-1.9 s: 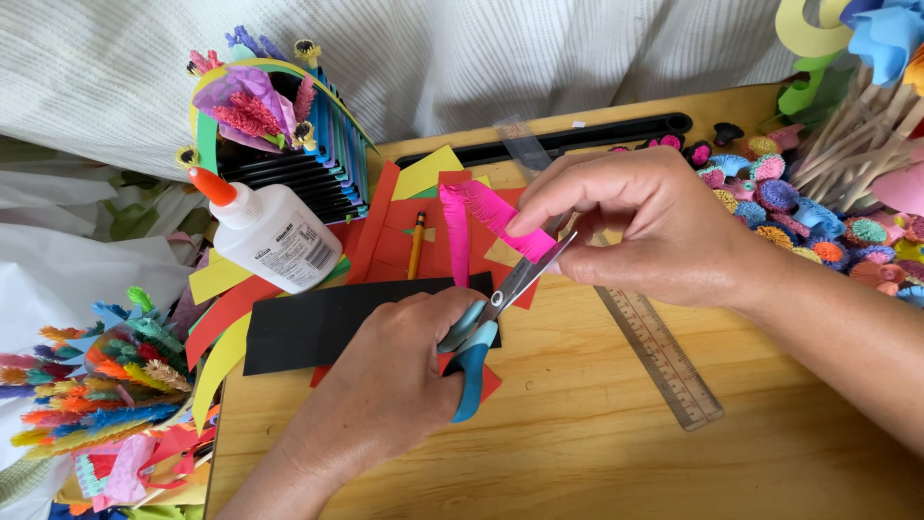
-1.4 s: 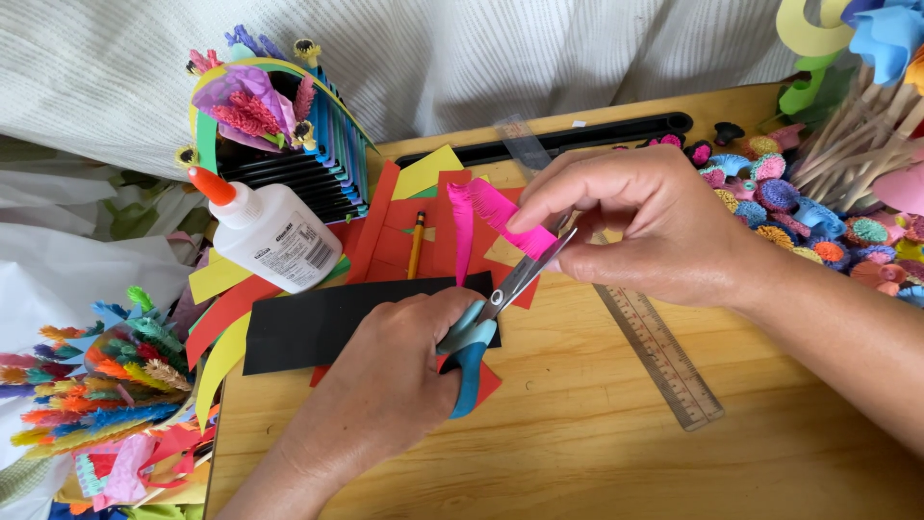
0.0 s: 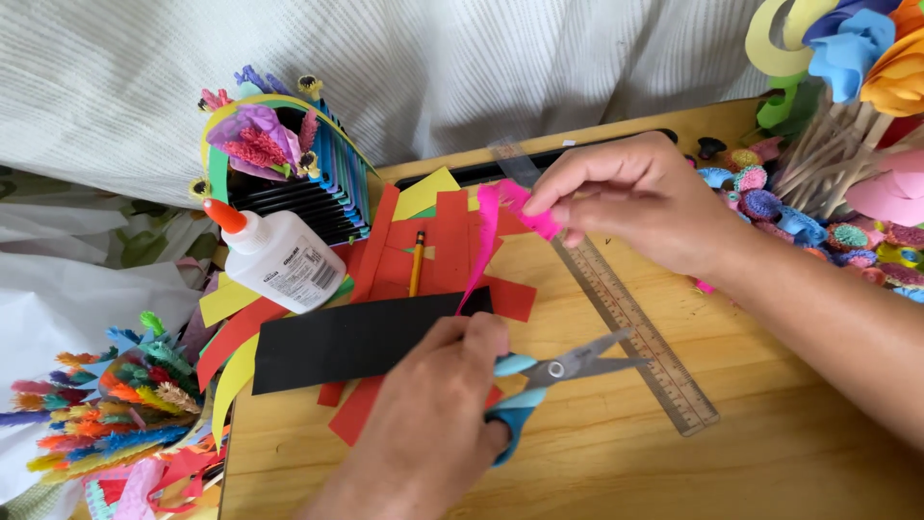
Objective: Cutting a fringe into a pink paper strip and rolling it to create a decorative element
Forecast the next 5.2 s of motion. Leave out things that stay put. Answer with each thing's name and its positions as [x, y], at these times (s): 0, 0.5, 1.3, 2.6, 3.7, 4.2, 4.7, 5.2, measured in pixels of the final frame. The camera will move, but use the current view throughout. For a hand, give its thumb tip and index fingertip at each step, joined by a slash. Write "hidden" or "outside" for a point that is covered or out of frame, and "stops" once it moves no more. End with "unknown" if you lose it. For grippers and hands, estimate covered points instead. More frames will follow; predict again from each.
blue-handled scissors: [550, 371] [591, 386] [593, 380] [583, 384] stops
fringed pink paper strip: [507, 195] [477, 228] [483, 238] [478, 273] [473, 279] [474, 279] [474, 276] [482, 277]
left hand: [492, 423]/[496, 354] [538, 428]/[526, 416] [544, 423]/[541, 387] [462, 281]/[469, 285] [487, 287]/[483, 289] [482, 286]/[483, 290] [473, 279]/[475, 285] [480, 283]/[473, 275]
right hand: [546, 214]/[528, 214] [546, 244]/[513, 241] [504, 274]/[504, 232] [512, 277]/[502, 265] [493, 292]/[495, 276] [496, 285]/[496, 272] [499, 284]/[490, 250] [501, 282]/[488, 264]

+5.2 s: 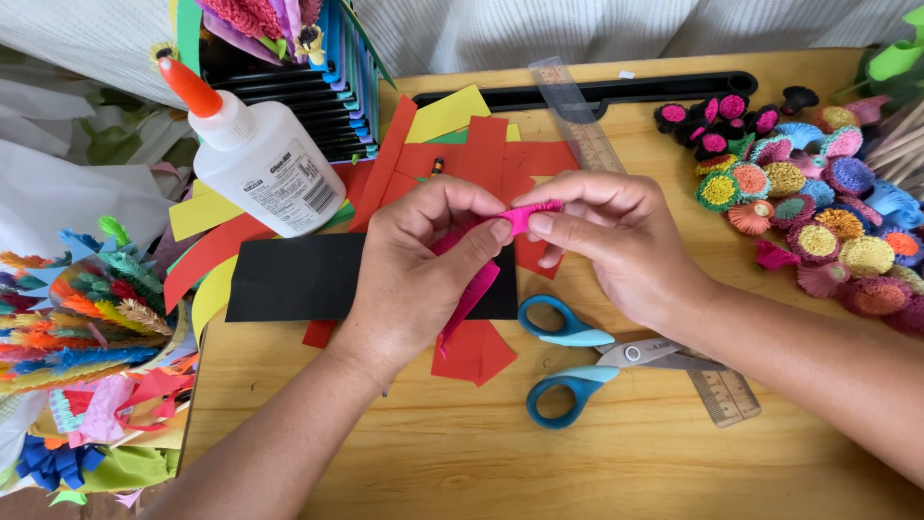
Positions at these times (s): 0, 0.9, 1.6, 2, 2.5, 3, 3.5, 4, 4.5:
left hand: [510, 225]/[504, 214] [508, 223]/[502, 214] [513, 231]/[506, 211] [515, 230]/[512, 219] [511, 230]/[503, 196] [514, 231]/[514, 210] [516, 233]/[509, 198] [519, 245]/[508, 234] [528, 251]/[523, 241]
right hand: [533, 227]/[520, 204] [530, 230]/[519, 204] [525, 235]/[514, 202] [529, 234]/[522, 212] [532, 228]/[522, 207] [525, 242]/[520, 203] [530, 236]/[525, 211] [562, 228]/[545, 169] [543, 239]/[538, 216]

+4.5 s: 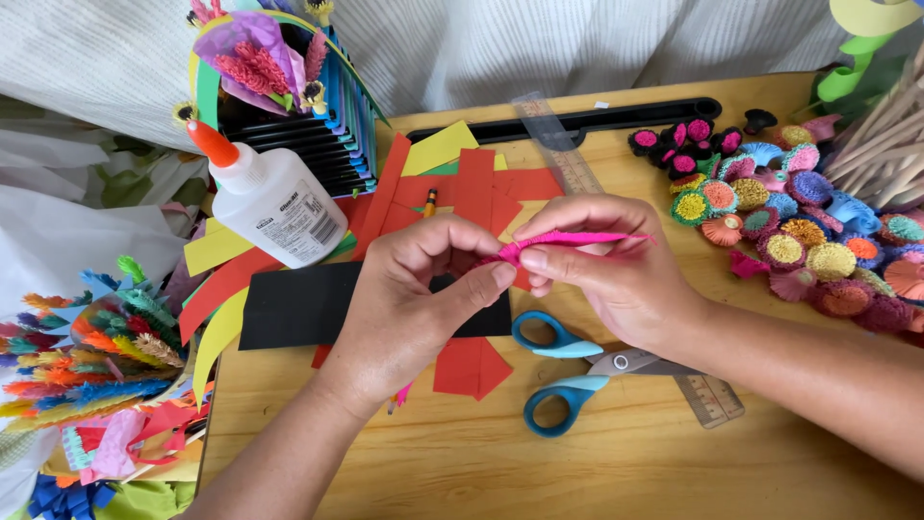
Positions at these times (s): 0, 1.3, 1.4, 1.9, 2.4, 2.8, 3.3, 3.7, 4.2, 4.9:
left hand: [513, 272]/[508, 262] [508, 262]/[509, 247] [507, 261]/[502, 240] [511, 260]/[509, 249] [507, 255]/[506, 247] [497, 253]/[494, 221] [497, 255]/[486, 205] [498, 267]/[491, 229] [506, 262]/[511, 249] [502, 258]/[503, 241]
right hand: [527, 260]/[522, 239] [518, 269]/[513, 229] [522, 262]/[522, 240] [523, 261]/[513, 233] [527, 263]/[522, 241] [523, 266]/[513, 228] [529, 251]/[520, 226] [538, 240]/[529, 219] [527, 256]/[522, 233] [528, 254]/[529, 233]

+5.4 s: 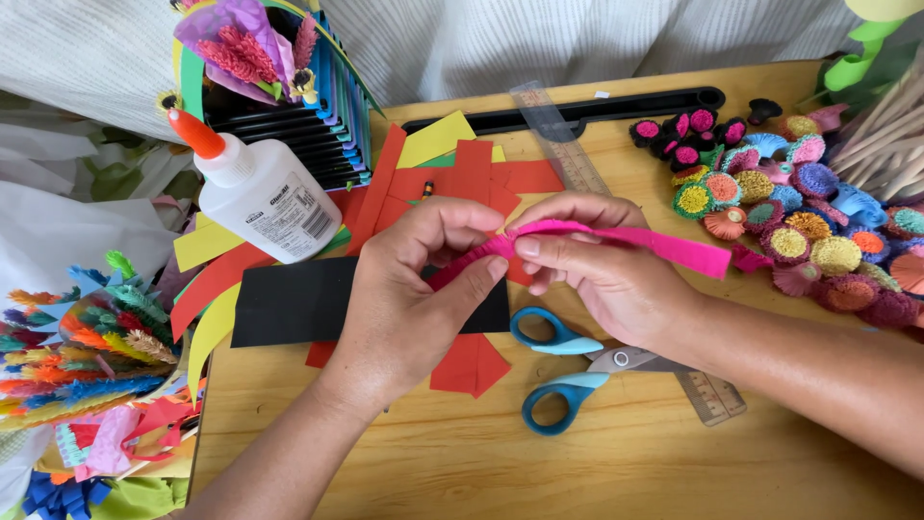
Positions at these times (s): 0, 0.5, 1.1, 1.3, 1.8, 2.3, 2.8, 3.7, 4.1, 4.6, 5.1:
fringed pink paper strip: [528, 228] [523, 239] [518, 239] [541, 241] [541, 213] [514, 231] [518, 238] [513, 239] stops
left hand: [504, 259]/[501, 227] [497, 254]/[493, 215] [497, 255]/[494, 224] [491, 254]/[495, 234] [471, 244]/[503, 246] [512, 262]/[507, 242] [506, 260]/[494, 234] [504, 259]/[492, 237] [505, 259]/[495, 247] [503, 252]/[495, 268] [502, 257]/[500, 268]
right hand: [525, 250]/[520, 229] [517, 257]/[517, 243] [528, 246]/[525, 221] [521, 263]/[525, 235] [547, 234]/[525, 208] [530, 239]/[558, 224] [515, 278]/[518, 210] [517, 275]/[519, 205] [512, 279]/[508, 235] [521, 256]/[508, 219] [529, 245]/[516, 214]

